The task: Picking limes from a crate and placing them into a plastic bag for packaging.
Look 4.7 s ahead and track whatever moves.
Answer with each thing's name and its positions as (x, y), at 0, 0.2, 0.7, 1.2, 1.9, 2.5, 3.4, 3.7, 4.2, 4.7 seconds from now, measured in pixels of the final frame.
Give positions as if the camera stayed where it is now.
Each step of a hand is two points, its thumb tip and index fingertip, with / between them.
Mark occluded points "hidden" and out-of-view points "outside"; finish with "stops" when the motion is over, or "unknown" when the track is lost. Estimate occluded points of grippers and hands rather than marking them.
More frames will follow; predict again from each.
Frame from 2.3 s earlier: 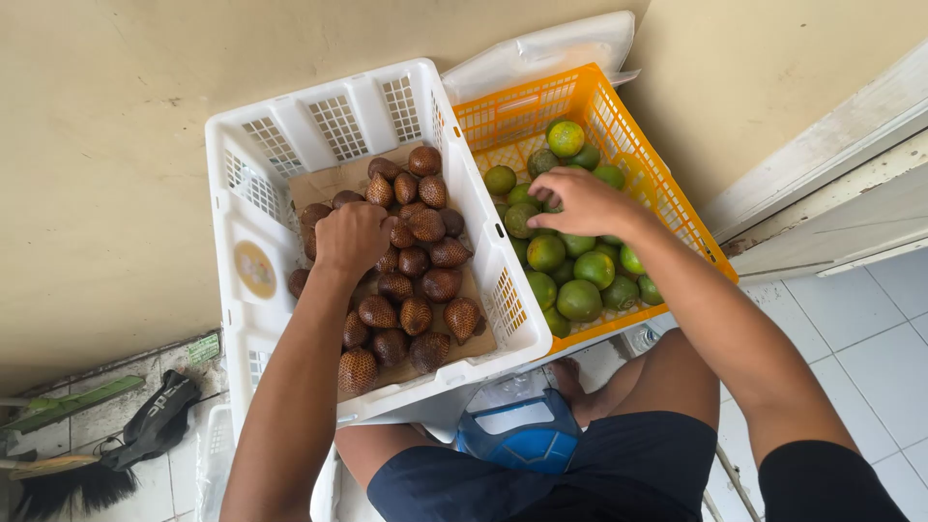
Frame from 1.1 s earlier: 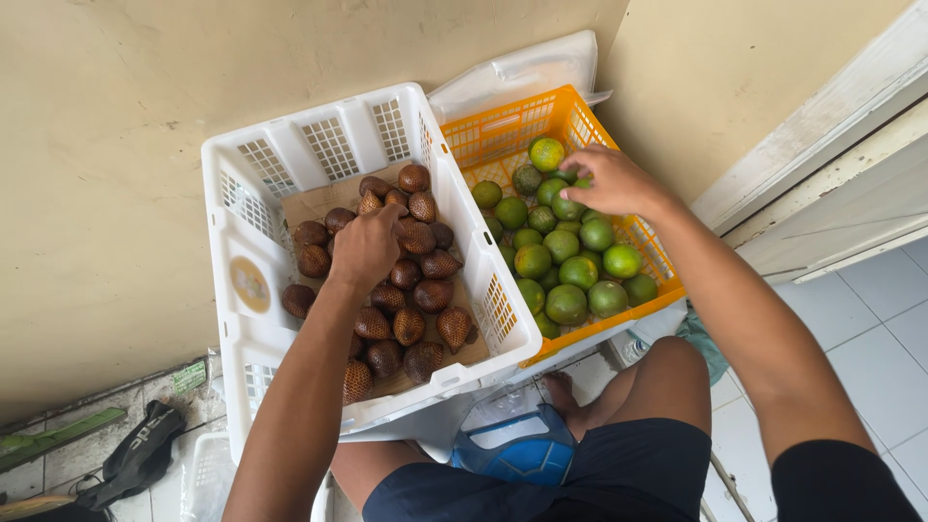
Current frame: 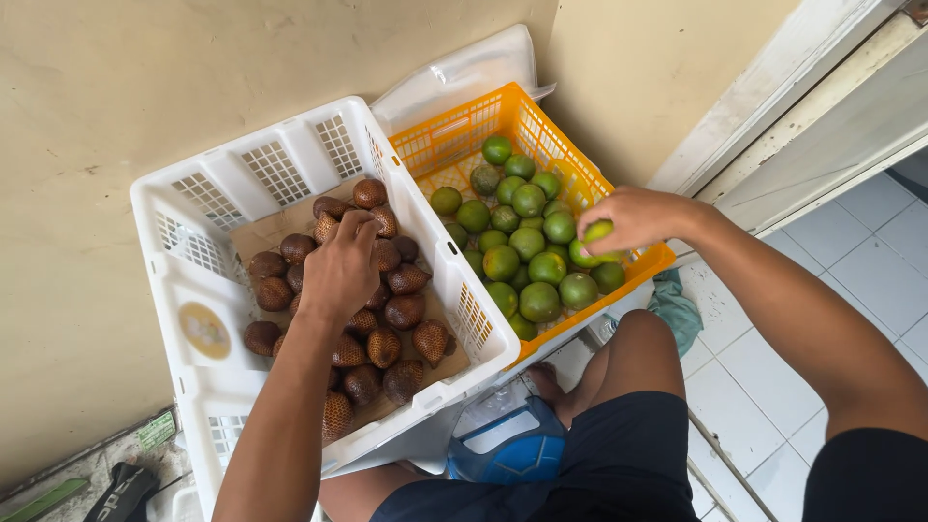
yellow lime: (597, 232) (611, 270) stops
yellowish-green lime: (445, 200) (445, 200) (445, 200) (432, 199) (593, 222) stops
green lime: (496, 149) (496, 149) (496, 149) (496, 149) (496, 149) (496, 149) (486, 124) (545, 207) (571, 245) (567, 257)
left hand: (368, 245)/(378, 231) (380, 246)/(385, 233) (384, 243)/(378, 238) (379, 246)/(377, 234) (390, 251)/(389, 237) (384, 252)/(383, 241) (381, 246)/(379, 237) stops
right hand: (587, 248)/(575, 237) (618, 260)/(601, 260) (497, 201)/(492, 190) (431, 209)/(422, 192) (591, 236)/(570, 217) (524, 183)/(521, 171) (484, 142)/(492, 116) (534, 216)/(522, 200) (562, 224)/(548, 209) (473, 190)/(463, 166)

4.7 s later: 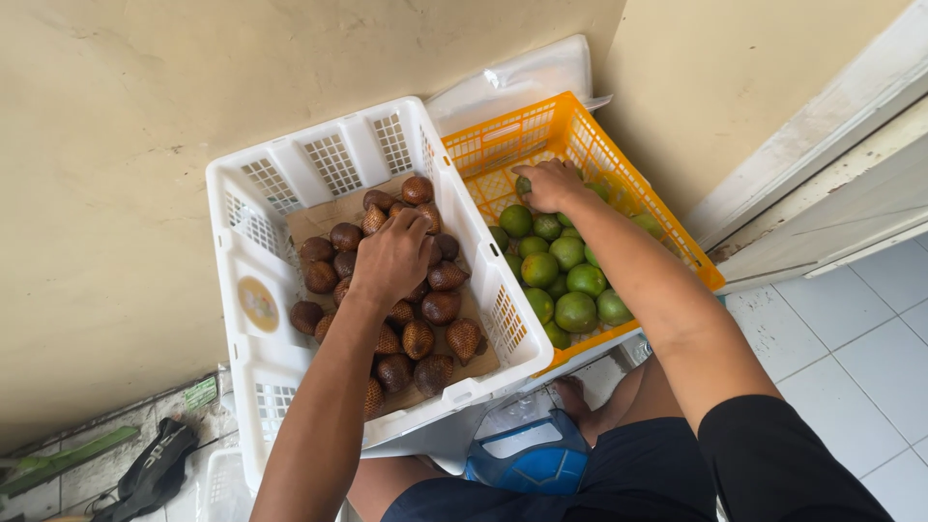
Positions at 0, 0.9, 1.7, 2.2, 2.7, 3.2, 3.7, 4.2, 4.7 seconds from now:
pale scabby lime: (525, 186) (564, 232) (568, 249) stops
green lime: (515, 220) (515, 220) (515, 220) (515, 220) (506, 220) (544, 244) (560, 280) stops
dark green lime: (497, 238) (497, 238) (497, 238) (497, 238) (497, 238) (497, 238) (497, 238) (501, 239) (488, 206)
right hand: (521, 195)/(513, 171) (551, 252)/(539, 229) (550, 235)/(545, 232) (517, 216)/(518, 202) (512, 232)/(493, 212) (547, 270)/(520, 237) (557, 297)/(531, 278) (491, 243)/(479, 225) (489, 227)/(476, 202)

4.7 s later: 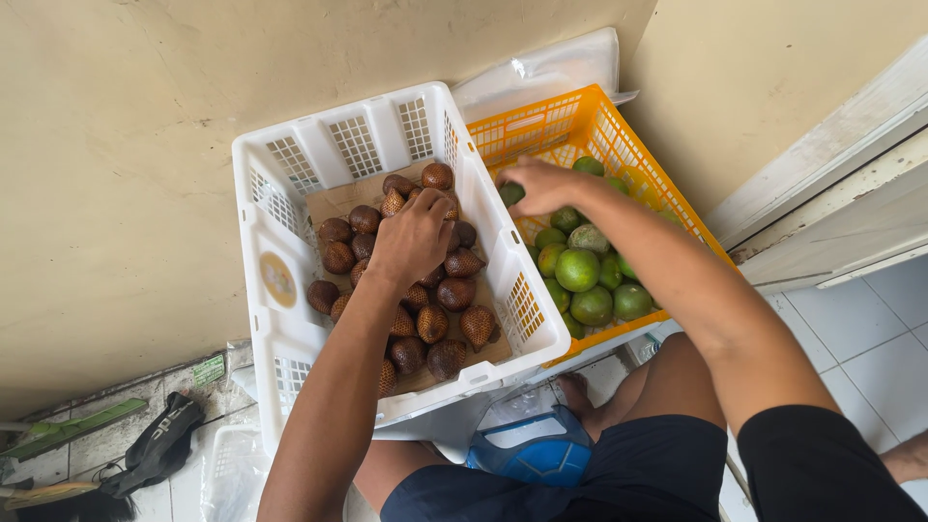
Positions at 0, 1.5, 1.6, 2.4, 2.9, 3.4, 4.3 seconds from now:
dark green lime: (510, 193) (688, 241) stops
green lime: (587, 168) (587, 168) (587, 168) (579, 160) (616, 186) (638, 277) (623, 270)
green lime: (581, 183) (581, 183) (581, 183) (581, 183) (581, 183) (581, 183) (552, 188)
right hand: (510, 213)/(498, 189) (658, 206)/(651, 193) (627, 185)/(624, 174) (584, 173)/(564, 156) (622, 206)/(594, 174) (649, 302)/(617, 266) (551, 201)/(548, 171)

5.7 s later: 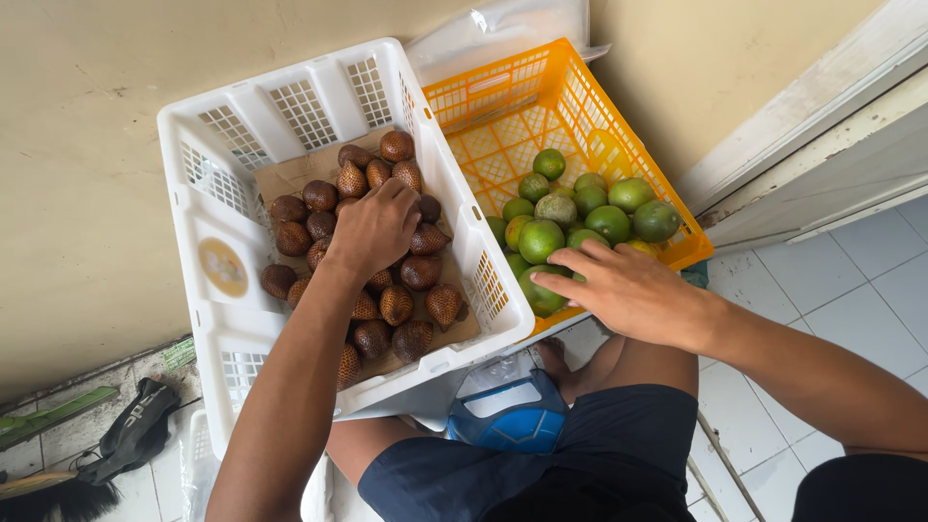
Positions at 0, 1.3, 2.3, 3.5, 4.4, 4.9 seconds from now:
green lime: (547, 284) (589, 277) stops
green lime: (550, 164) (533, 182) (632, 266) stops
clear zip-top plastic bag: (499, 32) (499, 32) (499, 32) (508, 31) outside (479, 28)
left hand: (416, 219)/(414, 204) (412, 219)/(409, 205) (416, 219)/(410, 210) (387, 186)/(391, 176) (406, 189)/(402, 191) (431, 159)/(400, 144)
right hand: (575, 298)/(540, 280) (515, 189)/(530, 171) (645, 290)/(617, 231) outside outside outside

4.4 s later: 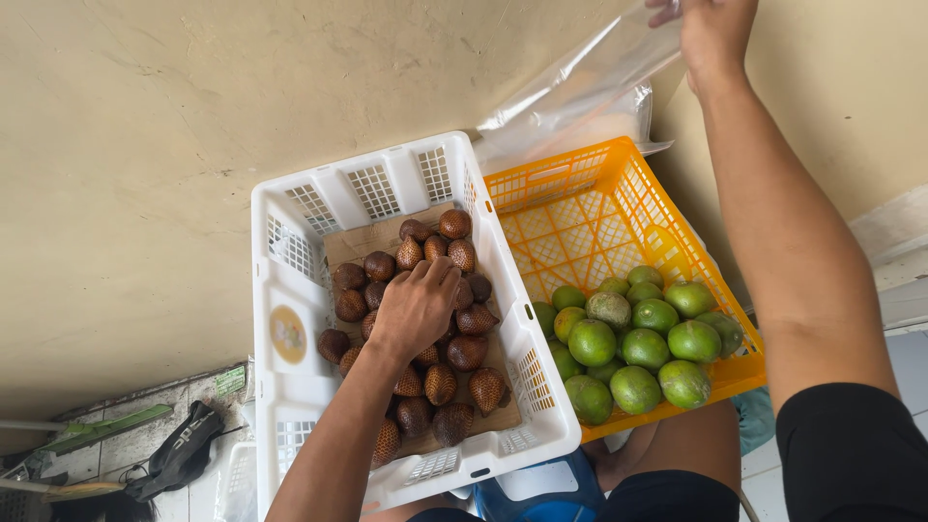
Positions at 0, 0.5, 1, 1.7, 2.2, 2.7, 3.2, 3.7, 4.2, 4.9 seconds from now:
clear zip-top plastic bag: (583, 80) (535, 159) (520, 220) (498, 218) (437, 219) (418, 257) (373, 263) (408, 283) (385, 285) (409, 307)
left hand: (452, 282)/(448, 284) (479, 275)/(450, 274) (441, 291)/(443, 288) (454, 282)/(445, 293) (305, 244)/(303, 245) (402, 273)/(397, 244) (278, 287)/(281, 270) (303, 267)/(302, 255) (257, 334)/(248, 318) (301, 339)/(302, 366)
right hand: outside (707, 18)/(710, 30) (722, 150)/(618, 154) (496, 276)/(494, 293) (551, 266)/(541, 287) (494, 303)/(496, 315) (454, 333)/(467, 314) (501, 278)/(502, 276) (497, 271)/(504, 272) (501, 255)/(501, 266)

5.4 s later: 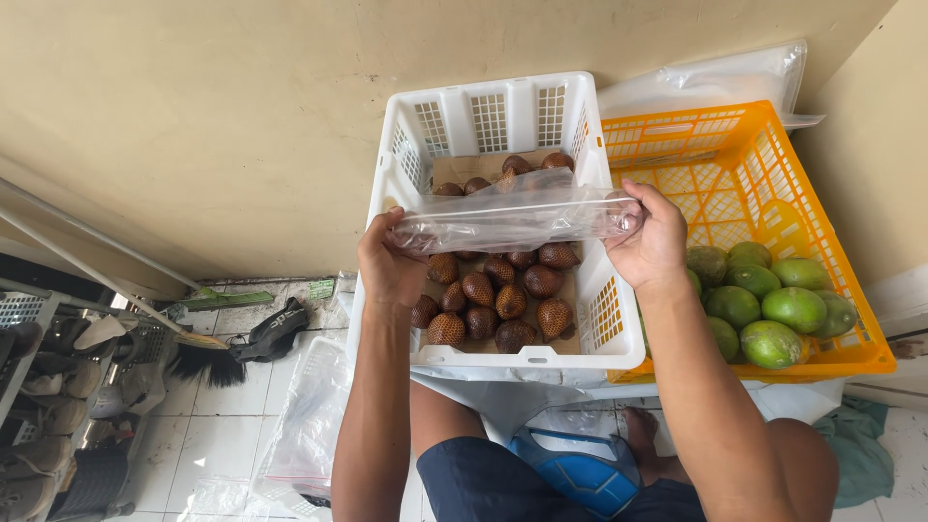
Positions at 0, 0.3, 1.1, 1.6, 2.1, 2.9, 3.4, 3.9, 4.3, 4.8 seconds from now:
clear zip-top plastic bag: (515, 216) (511, 207) (510, 195) (503, 140) (508, 164) (506, 154) (507, 151) (522, 166) (509, 146) (510, 141)
left hand: (395, 216)/(395, 218) (417, 222)/(410, 212) (400, 200)/(382, 194) (388, 103)/(377, 94) (420, 121)/(419, 136) (408, 126)/(403, 113) (412, 124)/(409, 107) (436, 130)/(434, 145) (431, 132)/(424, 122) (415, 132)/(406, 124)
right hand: (624, 181)/(632, 196) (616, 198)/(615, 175) (645, 171)/(642, 169) (633, 91)/(651, 65) (618, 103)/(616, 117) (646, 114)/(640, 86) (629, 128)/(634, 101) (634, 105)/(640, 125) (611, 123)/(621, 89) (651, 116)/(647, 87)

